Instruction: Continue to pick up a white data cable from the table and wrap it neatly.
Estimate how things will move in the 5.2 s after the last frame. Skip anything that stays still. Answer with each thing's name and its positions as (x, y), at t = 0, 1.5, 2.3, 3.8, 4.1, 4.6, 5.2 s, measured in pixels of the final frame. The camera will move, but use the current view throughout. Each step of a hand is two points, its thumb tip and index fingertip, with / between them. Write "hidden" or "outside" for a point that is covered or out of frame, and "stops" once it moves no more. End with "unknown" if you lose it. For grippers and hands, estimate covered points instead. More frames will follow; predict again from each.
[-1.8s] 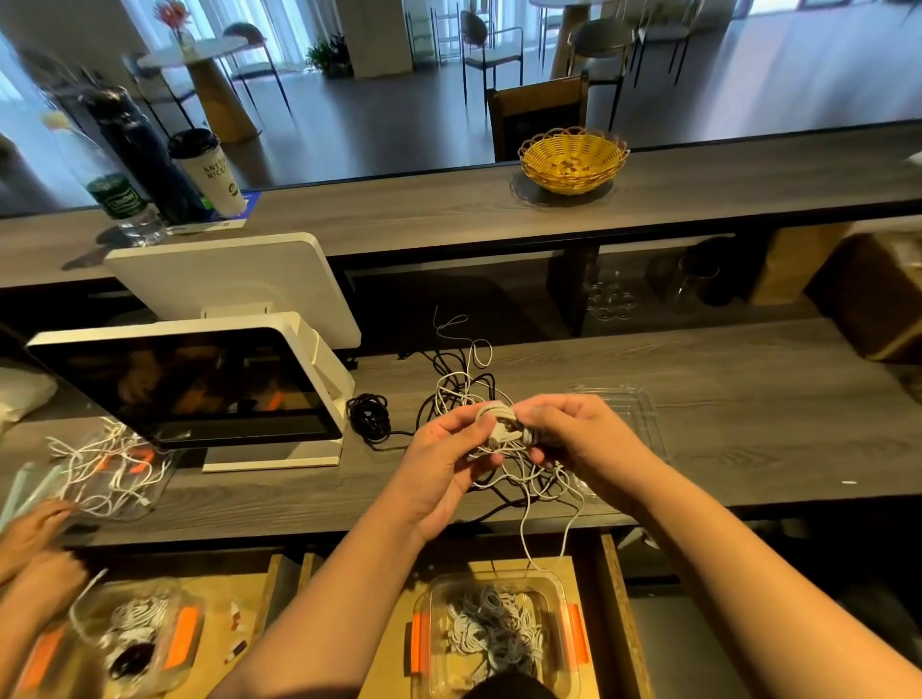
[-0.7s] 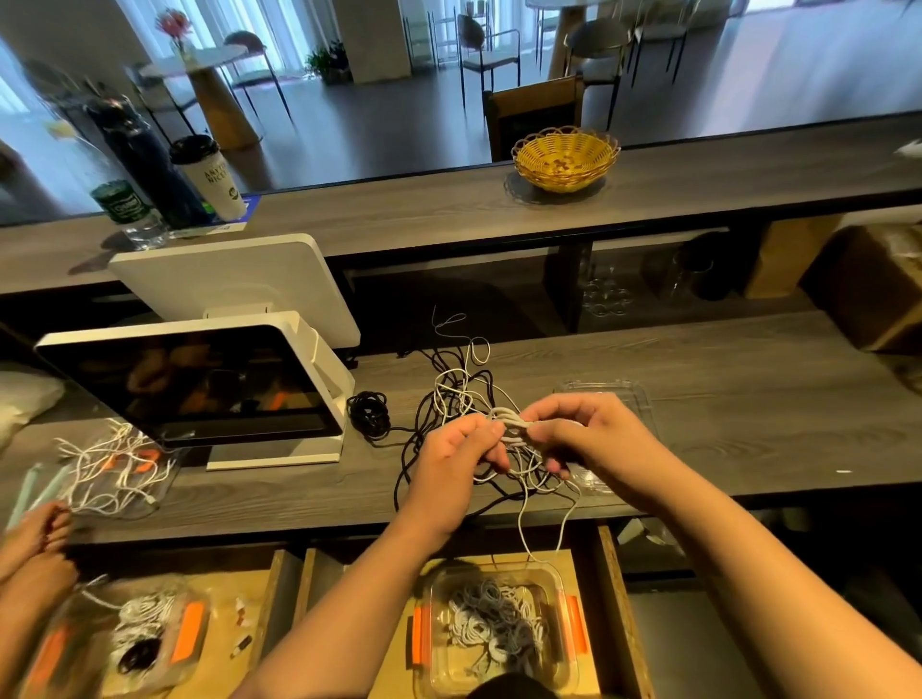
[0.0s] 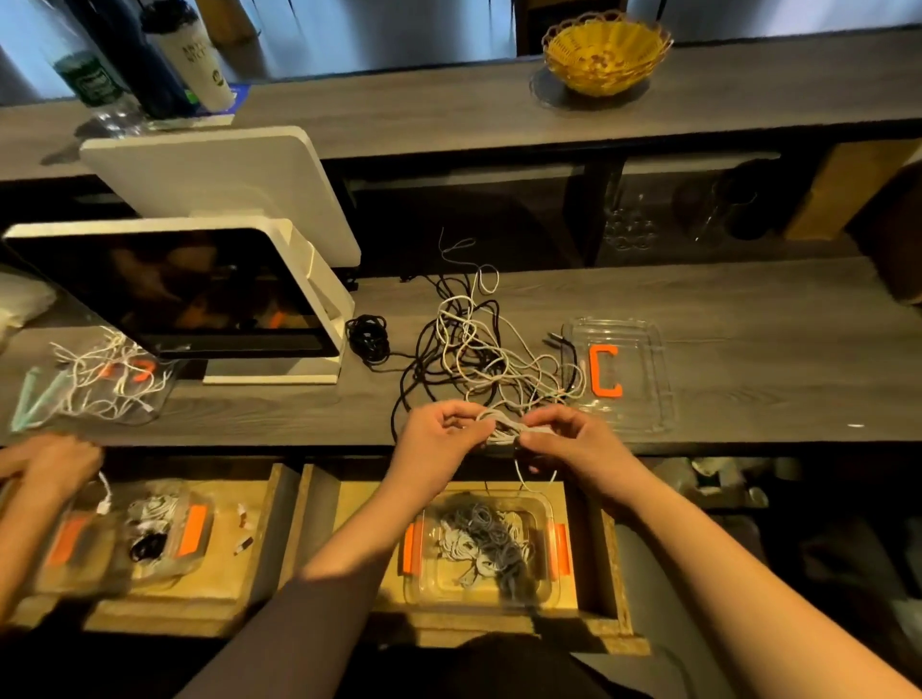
white data cable: (497, 368) (497, 368) (535, 369) (527, 309) (526, 258) (523, 203) (493, 226)
left hand: (491, 426)/(495, 415) (502, 465)/(533, 439) (514, 381)/(520, 386) (483, 315)/(493, 314) (470, 248)/(491, 250) (507, 203)/(522, 207) (439, 231)/(446, 240)
right hand: (520, 440)/(518, 427) (572, 465)/(551, 447) (580, 392)/(576, 403) (613, 240)/(604, 244) (588, 270)/(586, 283) (535, 206)/(524, 219) (550, 252)/(533, 268)

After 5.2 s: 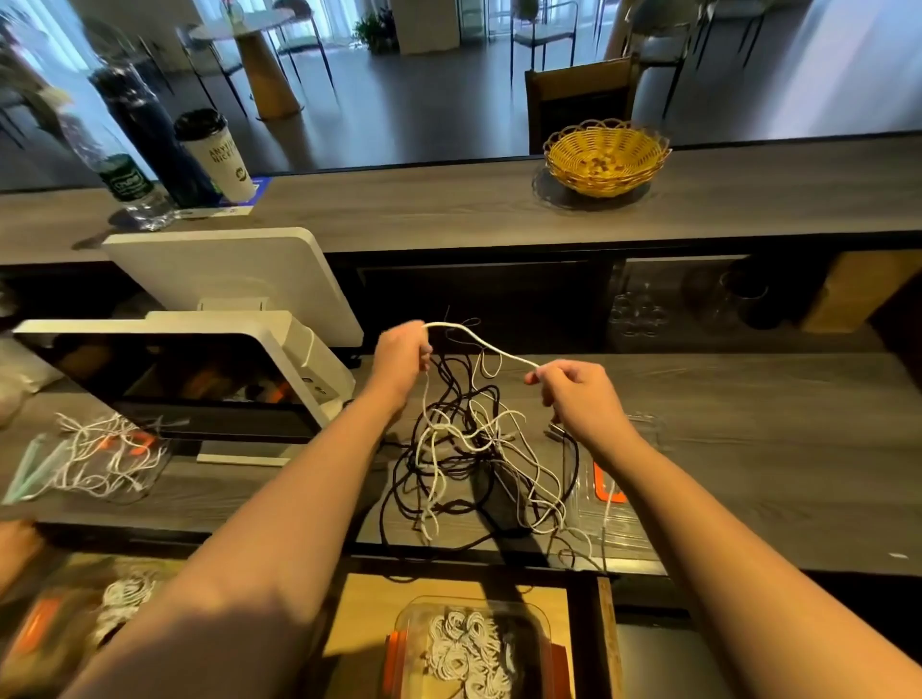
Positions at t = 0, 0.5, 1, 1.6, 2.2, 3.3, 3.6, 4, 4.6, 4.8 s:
white data cable: (478, 342) (511, 345) (479, 379) (497, 369) (480, 388) (468, 469) (472, 473) (444, 476) (464, 511) (461, 525)
left hand: (427, 338)/(432, 350) (504, 323)/(502, 355) (433, 381)/(435, 415) (496, 344)/(491, 384) (416, 366)/(416, 410) (440, 416)/(492, 405) (458, 432)/(507, 424) (417, 448)/(477, 438) (476, 472)/(529, 531) (464, 479)/(499, 568)
right hand: (540, 366)/(521, 383) (502, 351)/(519, 288) (519, 364)/(515, 389) (482, 388)/(481, 357) (540, 413)/(529, 433) (497, 514)/(495, 538) (496, 532)/(502, 566) (475, 553)/(479, 584) (438, 572)/(439, 578) (440, 548)/(474, 544)

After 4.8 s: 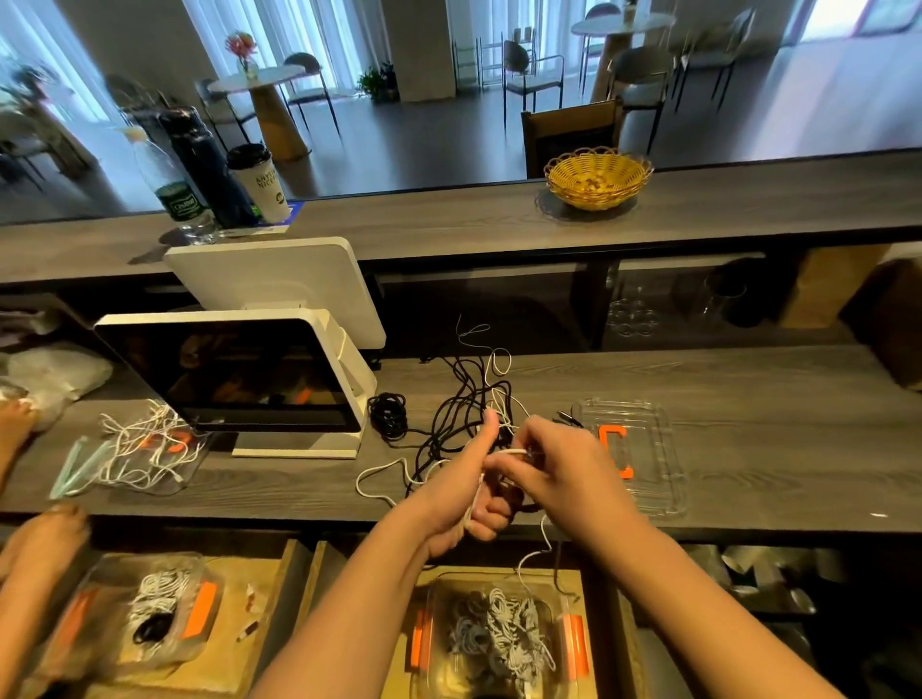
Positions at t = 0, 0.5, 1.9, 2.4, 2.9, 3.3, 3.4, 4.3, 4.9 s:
white data cable: (493, 466) (475, 467) (429, 443) (463, 472) (449, 494) (453, 467) (450, 460) (463, 463) (474, 510)
left hand: (500, 409)/(530, 485) (500, 477)/(524, 493) (429, 418)/(473, 458) (481, 453)/(497, 494) (464, 451)/(498, 458) (435, 423)/(470, 412) (429, 418)/(463, 405) (471, 437)/(506, 469) (502, 504)/(531, 541)
right hand: (484, 459)/(510, 460) (498, 432)/(504, 436) (410, 475)/(407, 475) (468, 431)/(472, 433) (507, 433)/(507, 443) (488, 475)/(484, 497) (486, 485)/(488, 510) (442, 486)/(444, 485) (491, 442)/(506, 440)

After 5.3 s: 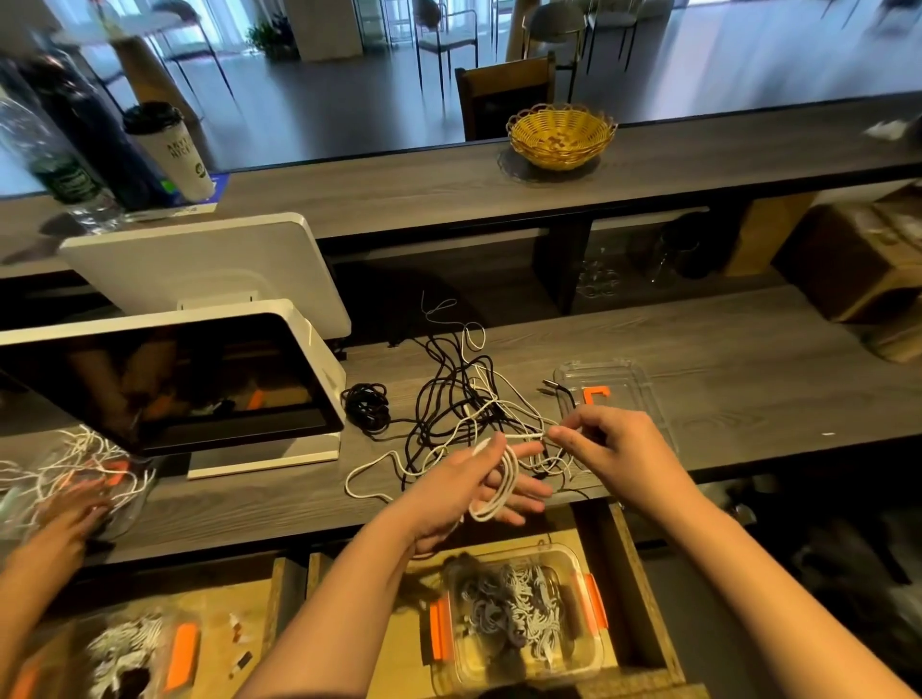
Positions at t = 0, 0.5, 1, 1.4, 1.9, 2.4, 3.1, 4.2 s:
white data cable: (494, 478) (479, 438) (451, 433) (486, 462) (523, 498) (518, 489) (489, 450) (520, 449)
left hand: (508, 431)/(545, 445) (445, 394)/(496, 381) (432, 391)/(474, 404) (484, 417)/(509, 456) (539, 437)/(560, 471) (531, 451)/(556, 462) (456, 398)/(488, 379) (512, 389)/(555, 454)
right hand: (549, 432)/(551, 440) (514, 463)/(510, 481) (479, 515)/(493, 536) (485, 501)/(489, 517) (518, 462)/(535, 454) (550, 443)/(556, 447) (527, 487)/(524, 500) (518, 435)/(526, 438)

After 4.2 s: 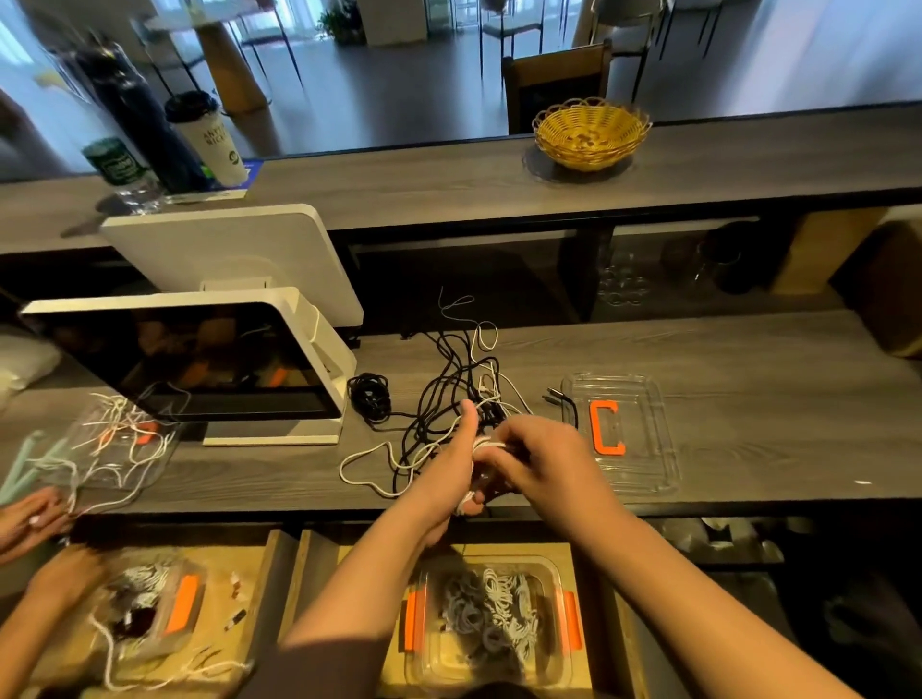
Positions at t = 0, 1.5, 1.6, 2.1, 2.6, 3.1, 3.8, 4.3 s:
white data cable: (478, 464) (412, 426) (411, 426) (419, 427) (420, 417) (448, 422) (451, 426) (445, 466)
left hand: (477, 402)/(518, 472) (395, 398)/(443, 404) (392, 395)/(440, 401) (403, 391)/(443, 404) (380, 378)/(430, 363) (410, 387)/(467, 381) (436, 396)/(443, 411) (435, 411)/(449, 440)
right hand: (475, 450)/(486, 453) (488, 321)/(484, 330) (481, 346)/(481, 353) (437, 401)/(433, 392) (422, 418)/(423, 435) (429, 454)/(437, 475) (430, 474)/(428, 477) (440, 506)/(442, 496)

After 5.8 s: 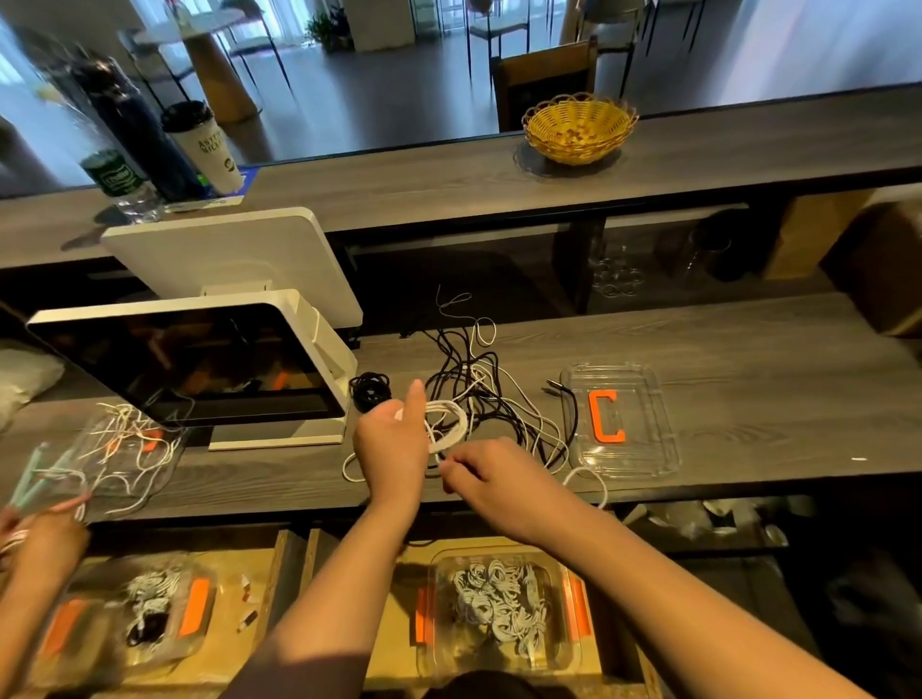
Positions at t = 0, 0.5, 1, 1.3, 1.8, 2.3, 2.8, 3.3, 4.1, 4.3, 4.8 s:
white data cable: (442, 427) (484, 446) (484, 424) (490, 387) (487, 401) (535, 468) (512, 399) (482, 394) (534, 446) (511, 400) (464, 390)
left hand: (417, 382)/(420, 432) (478, 380)/(463, 441) (466, 388)/(482, 446) (474, 392)/(492, 419) (485, 406)/(492, 407) (531, 471)/(536, 472) (503, 416)/(512, 406) (469, 400)/(479, 396) (515, 458)/(524, 448) (494, 424)/(502, 414) (449, 403)/(460, 402)
right hand: (437, 460)/(444, 484) (479, 402)/(478, 411) (496, 394)/(492, 405) (500, 401)/(495, 419) (504, 410)/(496, 437) (527, 415)/(536, 422) (535, 401)/(536, 423) (512, 410)/(516, 429) (529, 405)/(534, 407) (521, 391)/(520, 405) (493, 433)/(486, 444)

